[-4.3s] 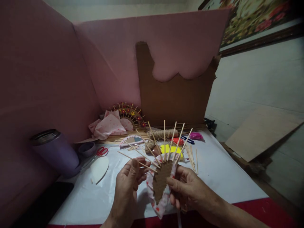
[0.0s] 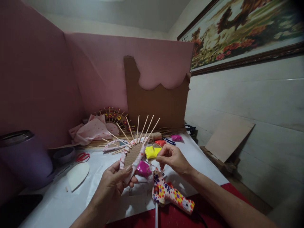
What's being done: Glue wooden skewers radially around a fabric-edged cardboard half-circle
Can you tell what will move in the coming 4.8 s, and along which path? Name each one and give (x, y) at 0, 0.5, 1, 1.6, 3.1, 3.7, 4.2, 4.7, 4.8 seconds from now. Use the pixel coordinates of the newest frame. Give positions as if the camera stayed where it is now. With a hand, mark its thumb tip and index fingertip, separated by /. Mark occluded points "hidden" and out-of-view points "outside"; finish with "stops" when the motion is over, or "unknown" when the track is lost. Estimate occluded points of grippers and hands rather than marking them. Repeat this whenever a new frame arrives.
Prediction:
right hand: (156, 157)/(161, 158) (159, 149)/(161, 153) (160, 146)/(164, 159) (159, 152)/(160, 153) (172, 139)/(175, 139) (171, 140)/(175, 139) (164, 149)/(164, 147) (161, 153)/(161, 153) (162, 150)/(160, 152)

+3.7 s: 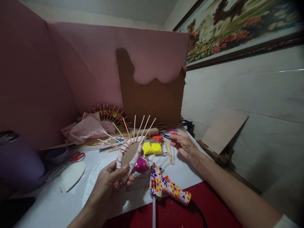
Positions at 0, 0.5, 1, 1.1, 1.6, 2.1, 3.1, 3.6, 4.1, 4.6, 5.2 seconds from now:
fabric-edged cardboard half-circle with skewers: (130, 155) (131, 155) (133, 156) (133, 156) (135, 157) (137, 157) (134, 157) (134, 155) (121, 152) (127, 153) (135, 157)
left hand: (132, 166)/(130, 163) (133, 165)/(130, 162) (134, 166)/(130, 164) (134, 166)/(132, 163) (135, 168)/(134, 163) (137, 168)/(137, 163) (136, 168)/(134, 163) (137, 167)/(134, 161) (123, 164)/(121, 159) (130, 165)/(127, 160) (137, 168)/(135, 164)
right hand: (167, 135)/(171, 134) (160, 144)/(160, 143) (158, 148)/(157, 148) (158, 145)/(157, 147) (156, 144)/(153, 149) (148, 160)/(151, 160) (163, 137)/(159, 142) (154, 151)/(157, 156) (185, 127)/(186, 131) (164, 138)/(166, 141) (148, 150)/(146, 151)

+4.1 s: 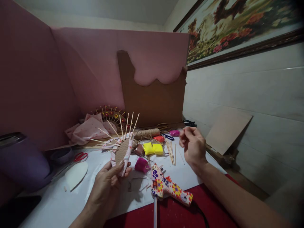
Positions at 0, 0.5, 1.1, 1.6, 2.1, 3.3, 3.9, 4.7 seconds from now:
fabric-edged cardboard half-circle with skewers: (123, 152) (128, 154) (136, 157) (135, 158) (131, 155) (129, 156) (128, 152) (127, 151)
floral hot glue gun: (166, 186) (166, 186) (166, 186) (166, 186) (166, 186) (166, 186) (161, 184) (168, 158)
left hand: (124, 164)/(123, 159) (132, 165)/(129, 160) (138, 168)/(136, 164) (138, 167)/(135, 164) (133, 165)/(131, 163) (131, 164)/(129, 162) (129, 162)/(129, 158) (126, 160)/(127, 157)
right hand: (186, 127)/(187, 131) (165, 138)/(167, 141) (149, 151)/(147, 152) (143, 151)/(144, 155) (150, 193)/(154, 198) (193, 164)/(204, 169) (167, 200)/(164, 187) (165, 172)/(168, 167)

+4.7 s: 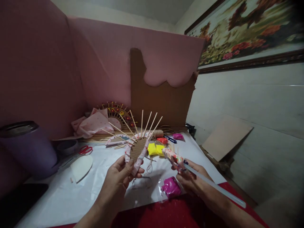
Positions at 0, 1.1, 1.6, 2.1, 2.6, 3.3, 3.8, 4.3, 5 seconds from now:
fabric-edged cardboard half-circle with skewers: (137, 151) (133, 150) (115, 142) (134, 140) (144, 139) stops
floral hot glue gun: (177, 161) (182, 160) (176, 141) (176, 148) (182, 144) (188, 143) (187, 142) (183, 144) (177, 149)
magenta clay in clear bag: (171, 188) (171, 188) (171, 188) (171, 188) (171, 188) (171, 178) (126, 143) (117, 152) (117, 152)
left hand: (138, 159)/(136, 156) (132, 159)/(132, 156) (120, 149)/(117, 151) (136, 142)/(132, 147) (144, 141)/(142, 139) (173, 183)/(178, 180) (131, 145)/(127, 135) (114, 144)/(112, 146) (106, 152)/(110, 146)
right hand: (174, 175)/(175, 170) (184, 171)/(178, 173) (177, 141)/(173, 146) (178, 148)/(171, 155) (184, 144)/(176, 150) (188, 143)/(179, 148) (189, 141)/(179, 145) (184, 145)/(178, 150) (176, 150)/(171, 157)

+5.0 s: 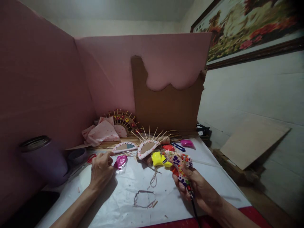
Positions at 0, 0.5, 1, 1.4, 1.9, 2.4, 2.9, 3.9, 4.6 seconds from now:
floral hot glue gun: (181, 164) (172, 170) (175, 180) (180, 184) (194, 196) (187, 198) (184, 199) hidden hidden
large brown cardboard sheet: (166, 109) (166, 109) (166, 109) (166, 109) (166, 109) (166, 109) (166, 109) (161, 107) (161, 107)
left hand: (110, 161)/(115, 156) (115, 159)/(117, 158) (116, 160)/(119, 158) (117, 160)/(119, 159) (118, 160)/(120, 159) (118, 159)/(120, 157) (120, 157)/(120, 159) (135, 98)/(133, 96) (132, 85)/(130, 83)
right hand: (179, 165)/(175, 172) (169, 173)/(171, 183) (177, 189)/(176, 187) (183, 194)/(185, 196) (197, 203)/(194, 203) (189, 206)/(193, 195) (188, 158)/(194, 167) (178, 88)/(179, 84) (151, 84)/(151, 80)

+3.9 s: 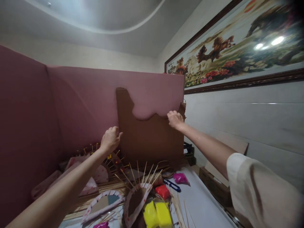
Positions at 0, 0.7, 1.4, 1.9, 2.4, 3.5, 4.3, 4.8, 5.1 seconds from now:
large brown cardboard sheet: (150, 138) (151, 140) (154, 140) (156, 141) (155, 141) (158, 142) (154, 138) (156, 142) (156, 142)
small cardboard scrap: hidden hidden hidden hidden hidden (76, 106) (105, 171) (134, 207) (200, 195)
left hand: (122, 132)/(119, 130) (118, 117)/(116, 115) (121, 108)/(120, 101) (135, 110)/(134, 109) (130, 111)/(127, 109) (89, 95)/(84, 94) (109, 149)/(107, 157) (130, 170)/(128, 185) (166, 227)/(161, 212)
right hand: (166, 120)/(166, 116) (139, 116)/(139, 113) (124, 115)/(125, 112) unknown

